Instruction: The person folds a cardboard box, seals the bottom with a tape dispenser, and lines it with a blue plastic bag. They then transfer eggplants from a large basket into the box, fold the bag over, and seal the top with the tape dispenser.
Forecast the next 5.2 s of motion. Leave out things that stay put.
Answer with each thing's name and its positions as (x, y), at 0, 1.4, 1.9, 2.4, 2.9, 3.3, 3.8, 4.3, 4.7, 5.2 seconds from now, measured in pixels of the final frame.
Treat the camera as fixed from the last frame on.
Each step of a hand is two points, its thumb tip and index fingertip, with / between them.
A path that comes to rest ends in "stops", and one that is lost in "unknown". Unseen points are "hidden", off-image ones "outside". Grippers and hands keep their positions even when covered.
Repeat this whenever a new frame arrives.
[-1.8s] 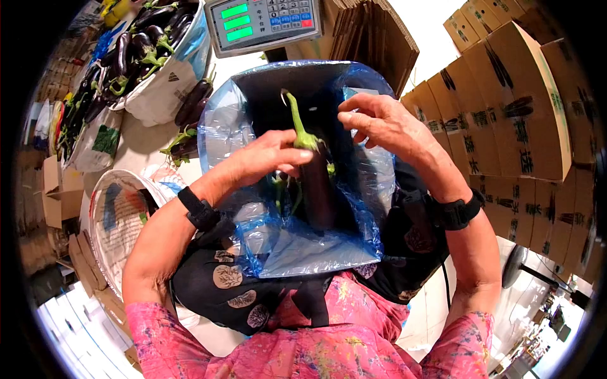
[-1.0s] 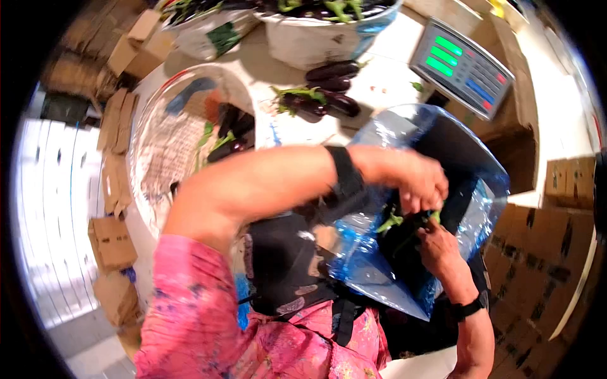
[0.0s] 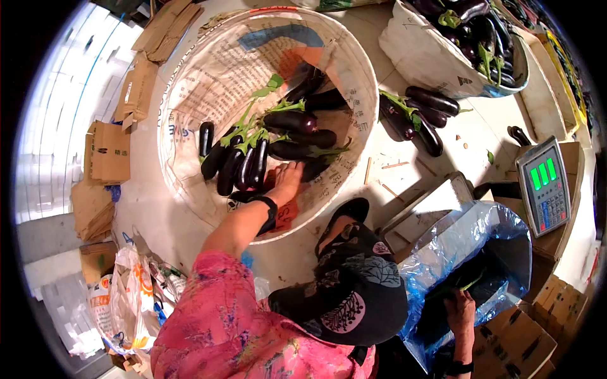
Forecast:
purple eggplant: (444, 301) (435, 312) stops
purple eggplant: (308, 172) (471, 333) (443, 296) (443, 294) (443, 291) (447, 293) (442, 292) (441, 292) (436, 296) (431, 297)
purple eggplant: (230, 171) (230, 171) (230, 171) (230, 171) (230, 171) (231, 166) (251, 157) (363, 169) (487, 324) (425, 286)
left hand: (297, 177)/(299, 163) (459, 329)/(451, 308) (428, 296)/(429, 277) (451, 321)/(448, 310) (257, 160)/(256, 165) (234, 174)/(225, 161) (247, 153)/(248, 136) (361, 134)/(382, 114) (489, 318)/(531, 271) (444, 283)/(468, 262)
right hand: (448, 302)/(452, 291) (444, 302)/(445, 295) (453, 298)/(462, 291) (445, 287)/(467, 270) (446, 289)/(463, 275) (444, 290)/(458, 276) (446, 289)/(460, 276) (444, 287)/(463, 278) stops

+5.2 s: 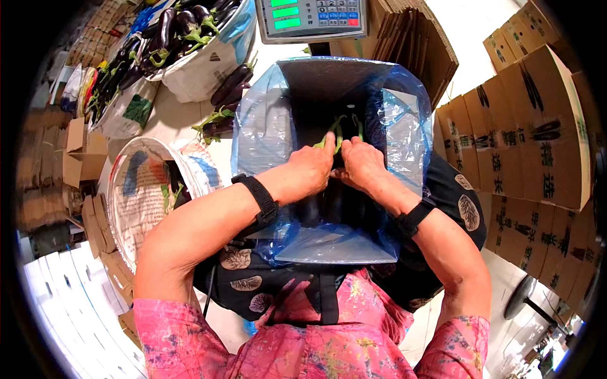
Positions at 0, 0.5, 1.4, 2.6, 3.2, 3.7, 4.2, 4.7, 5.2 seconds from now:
purple eggplant: (334, 194) (330, 190) (324, 186) (328, 183) stops
purple eggplant: (186, 200) (186, 200) (186, 200) (189, 194) (167, 196) (160, 160) (347, 143) (356, 157) (348, 137)
left hand: (327, 173)/(327, 134) (300, 149)/(310, 123) (201, 246)/(196, 244) (190, 213)/(178, 198) (158, 209)/(170, 207) (129, 190)/(154, 169) (355, 159)/(328, 116) (365, 180)/(349, 134) (126, 175)/(130, 162)
right hand: (337, 173)/(346, 151) (334, 177)/(334, 145) (319, 194)/(314, 179) (330, 199)/(327, 182) (332, 193)/(330, 177) (354, 150)/(358, 137) (373, 147)/(378, 133) (366, 140)/(358, 118) (369, 144)/(355, 124)

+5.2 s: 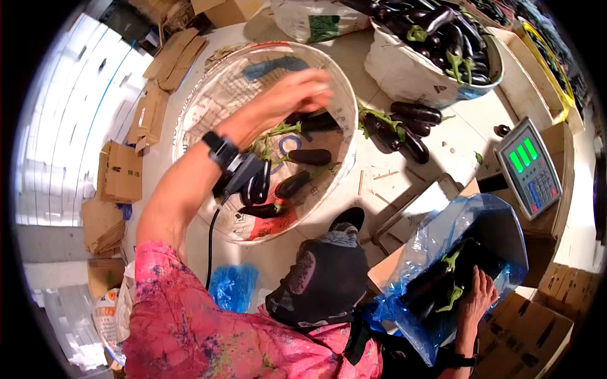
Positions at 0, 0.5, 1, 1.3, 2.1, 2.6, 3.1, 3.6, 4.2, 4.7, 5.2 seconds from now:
purple eggplant: (466, 265) (466, 265) hidden hidden (475, 277) (473, 281) (478, 283) (484, 279) (493, 273) stops
purple eggplant: (320, 121) (320, 121) (322, 124) (319, 125) (396, 137) (475, 262) (458, 264) (459, 258) (461, 265) stops
left hand: (322, 87)/(330, 79) (283, 154)/(283, 148) (305, 128)/(308, 116) (313, 137)/(304, 124) (380, 148)/(380, 147) (470, 280)/(461, 281) (449, 277)/(449, 253) (450, 281)/(449, 260) (476, 300)/(491, 285) (458, 303)/(471, 298) (454, 299)/(468, 295)
right hand: (473, 285)/(480, 268) (466, 287)/(468, 272) (466, 274)/(480, 267) (466, 266)/(477, 263) (471, 301)/(484, 285) (458, 298)/(464, 281) (465, 292)/(479, 277) (461, 273)/(474, 254) (498, 289)/(510, 274) (497, 288)/(508, 276) (488, 286)/(499, 274)

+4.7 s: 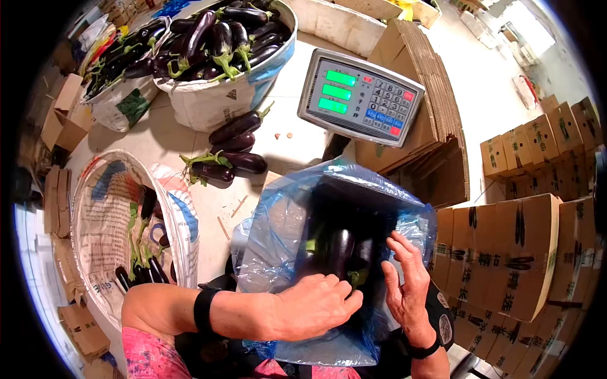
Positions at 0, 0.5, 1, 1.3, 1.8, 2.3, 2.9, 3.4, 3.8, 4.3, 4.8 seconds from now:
purple eggplant: (340, 252) (340, 252) (340, 252) (341, 257) (349, 252) (349, 251) (354, 248) (355, 248) (338, 256) stops
purple eggplant: (178, 300) (178, 300) (178, 300) (178, 300) (178, 300) (156, 304) (108, 287) stops
purple eggplant: (182, 264) (182, 264) (182, 264) (182, 264) (182, 264) (182, 264) (183, 248) (159, 246) (169, 213) stops
purple eggplant: hidden hidden hidden (158, 275) (158, 275) (158, 275) (158, 275) (158, 275) (160, 271) (163, 265) (167, 249)
purple eggplant: hidden hidden hidden (154, 284) (154, 284) (154, 284) (154, 284) (154, 284) (154, 284) (150, 278) (158, 268)
left hand: (336, 311)/(354, 294) (332, 307)/(350, 292) (170, 219)/(182, 204) (130, 275)/(133, 272) (161, 298)/(160, 299) (184, 299)/(183, 284) (180, 262)/(170, 253) (149, 250)/(159, 246) (153, 266)/(156, 263) (155, 284)/(158, 284) (145, 291)/(136, 284)
right hand: (385, 263)/(392, 242) (374, 266)/(379, 245) (355, 271)/(353, 257) (353, 264)/(350, 252) (356, 258)/(354, 248) (355, 256)/(355, 250) (362, 252)/(360, 248) (359, 254)/(360, 249) (337, 260)/(344, 254) stops

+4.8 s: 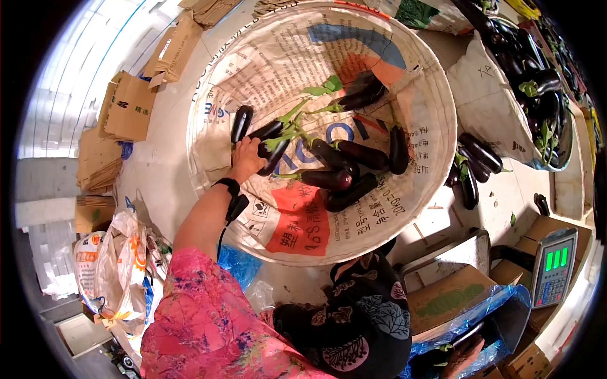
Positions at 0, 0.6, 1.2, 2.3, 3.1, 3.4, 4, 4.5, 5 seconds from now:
purple eggplant: (332, 156) (332, 156) (332, 156) (332, 156) (335, 158) (346, 132) (511, 330) (479, 323) (467, 311)
purple eggplant: (251, 153) (322, 202) (293, 193) (293, 193) (293, 193) (293, 193) hidden hidden hidden
purple eggplant: (274, 156) (274, 156) (274, 156) (289, 150) (287, 134) (287, 134) hidden hidden hidden
left hand: (263, 162)/(259, 146) (315, 184)/(320, 172) (275, 153)/(271, 142) (290, 140)/(279, 129) (320, 162)/(329, 144) (335, 141)/(342, 144) (504, 366)/(537, 312) (472, 346)/(490, 331) (465, 321)/(481, 319)
right hand: (473, 339)/(473, 340) (471, 338)/(473, 340) (471, 339)/(473, 339) (471, 341)/(474, 337) (472, 340)/(474, 337) (472, 342)/(481, 333) (463, 351)/(480, 336) (459, 351)/(479, 337) (458, 351)/(478, 337)

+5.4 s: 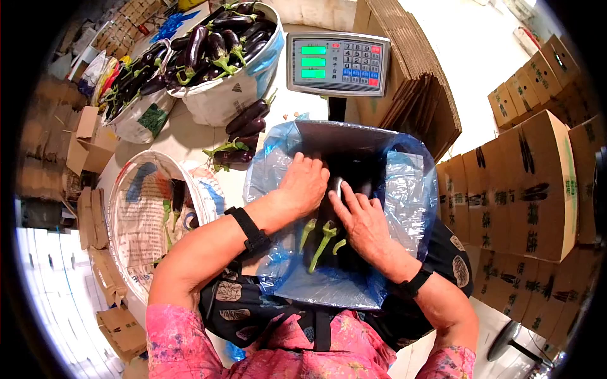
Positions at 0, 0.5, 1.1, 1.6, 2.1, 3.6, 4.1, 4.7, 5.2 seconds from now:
blue plastic liner bag: (341, 213) (341, 213) (341, 213) (338, 209) (338, 209) (339, 240) (315, 240) (327, 208) (316, 201)
open cardboard box: (341, 215) (341, 215) (341, 215) (341, 215) (341, 215) (335, 222) (334, 226) (336, 217) (336, 217)
left hand: (317, 186)/(318, 175) (311, 223)/(315, 212) (309, 209)/(308, 193) (280, 157)/(277, 125) (284, 129)/(287, 119) (271, 284)/(274, 265) (263, 285)/(268, 273) (293, 225)/(294, 223) (328, 208)/(362, 190)
right hand: (350, 218)/(336, 192) (352, 217)/(337, 194) (368, 200)/(360, 179) (401, 166)/(421, 131) (409, 148)/(413, 152) (383, 295)/(393, 288) (392, 308)/(386, 303) (364, 273)/(381, 229) (343, 234)/(341, 221)

